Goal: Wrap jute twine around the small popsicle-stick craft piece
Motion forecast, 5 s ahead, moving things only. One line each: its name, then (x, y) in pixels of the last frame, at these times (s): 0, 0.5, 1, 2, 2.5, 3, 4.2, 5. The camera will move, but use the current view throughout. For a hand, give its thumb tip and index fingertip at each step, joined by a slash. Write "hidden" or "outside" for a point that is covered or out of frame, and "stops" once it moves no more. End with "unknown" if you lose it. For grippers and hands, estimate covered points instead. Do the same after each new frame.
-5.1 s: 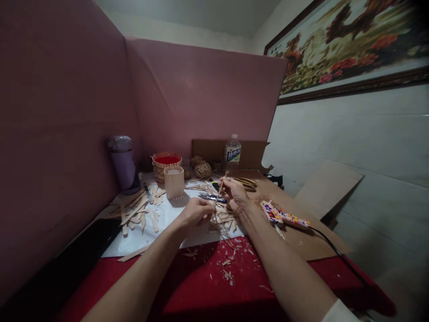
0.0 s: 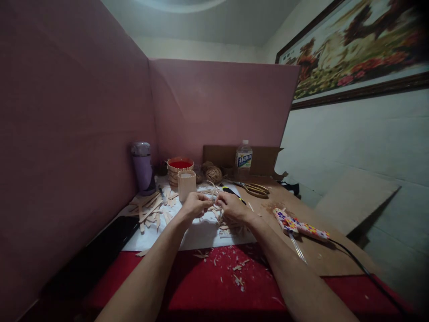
length of jute twine: (216, 191) (216, 190) (217, 192) (214, 190) (208, 189) (211, 186) (218, 203) (220, 190)
left hand: (215, 202)/(213, 206) (218, 201)/(213, 205) (216, 202)/(212, 206) (215, 200)/(213, 204) (211, 198)/(209, 201) (213, 194)/(210, 197) (213, 201)/(214, 206) (218, 200)/(221, 201)
right hand: (218, 201)/(218, 205) (217, 200)/(218, 204) (218, 199)/(218, 204) (216, 198)/(217, 202) (215, 202)/(214, 203) (217, 190)/(215, 193) (217, 200)/(221, 206) (215, 201)/(219, 206)

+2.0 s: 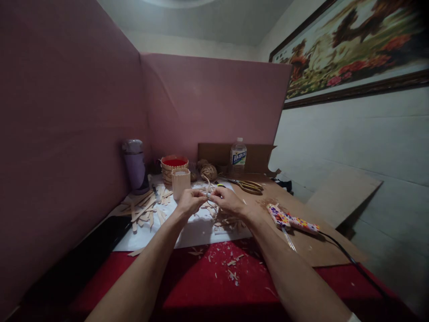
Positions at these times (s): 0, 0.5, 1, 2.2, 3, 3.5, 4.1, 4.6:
length of jute twine: (208, 187) (202, 186) (206, 183) (212, 200) (215, 187) (213, 187) (207, 189) (200, 184)
left hand: (210, 198)/(207, 201) (205, 195)/(203, 198) (208, 191)/(204, 194) (208, 198)/(209, 203) (212, 197)/(215, 198) (210, 199)/(211, 205) (207, 199)/(205, 203) (202, 191)/(199, 192)
right hand: (211, 195)/(212, 200) (209, 199)/(209, 200) (212, 187)/(210, 190) (212, 197)/(216, 203) (210, 198)/(214, 203) (214, 199)/(214, 205) (212, 195)/(214, 201) (214, 192)/(217, 203)

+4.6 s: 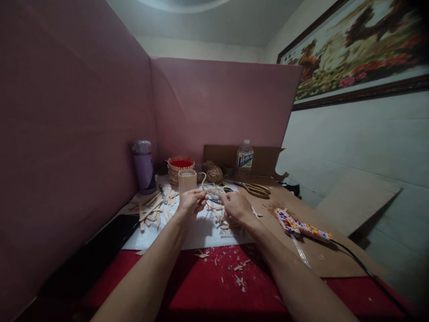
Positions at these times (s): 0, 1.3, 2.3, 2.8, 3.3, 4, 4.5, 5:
small wooden craft stick piece: (207, 193) (218, 198) (216, 198) (216, 197) (208, 193) (216, 196) stops
length of jute twine: (206, 186) (220, 204) (218, 202) (217, 198) (212, 187) (219, 204) (218, 206) (223, 209)
left hand: (208, 193)/(206, 194) (217, 204)/(220, 208) (217, 199)/(217, 204) (216, 199)/(213, 204) (210, 192)/(207, 194) (223, 196)/(219, 202) (218, 197)/(217, 202) (219, 202)/(220, 206)

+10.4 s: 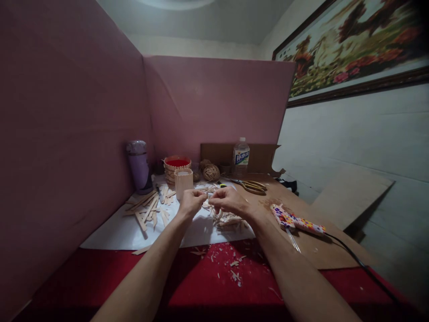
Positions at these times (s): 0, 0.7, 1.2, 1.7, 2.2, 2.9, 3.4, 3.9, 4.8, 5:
length of jute twine: (212, 202) (214, 205) (217, 205) (220, 207) (218, 207) (218, 208) (217, 206) (211, 205) (215, 208) (216, 208)
left hand: (210, 195)/(208, 199) (214, 193)/(212, 197) (218, 195)/(214, 202) (212, 199)/(213, 202) (212, 196)/(214, 198) (215, 201)/(217, 203) (216, 200)/(213, 204) (209, 196)/(207, 198) (217, 197)/(214, 201) (217, 197)/(215, 203)
right hand: (212, 203)/(214, 209) (210, 193)/(210, 202) (211, 193)/(218, 202) (215, 197)/(221, 202) (214, 200)/(222, 205) (217, 201)/(219, 207) (219, 203)/(215, 206) (210, 205)/(212, 211) (211, 196)/(217, 203) (212, 194)/(215, 204)

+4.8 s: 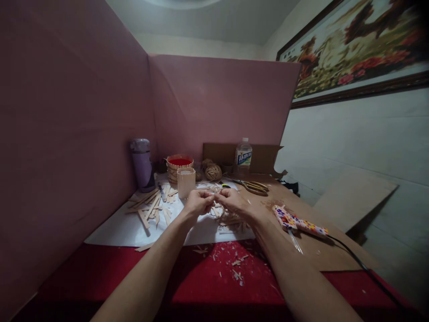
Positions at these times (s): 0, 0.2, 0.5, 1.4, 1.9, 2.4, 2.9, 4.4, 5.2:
right hand: (213, 195)/(219, 202) (214, 193)/(217, 204) (213, 193)/(217, 203) (217, 195)/(223, 200) (215, 204)/(218, 209) (216, 200)/(219, 203) (217, 199)/(218, 206) (213, 195)/(218, 204) (219, 196)/(222, 201)

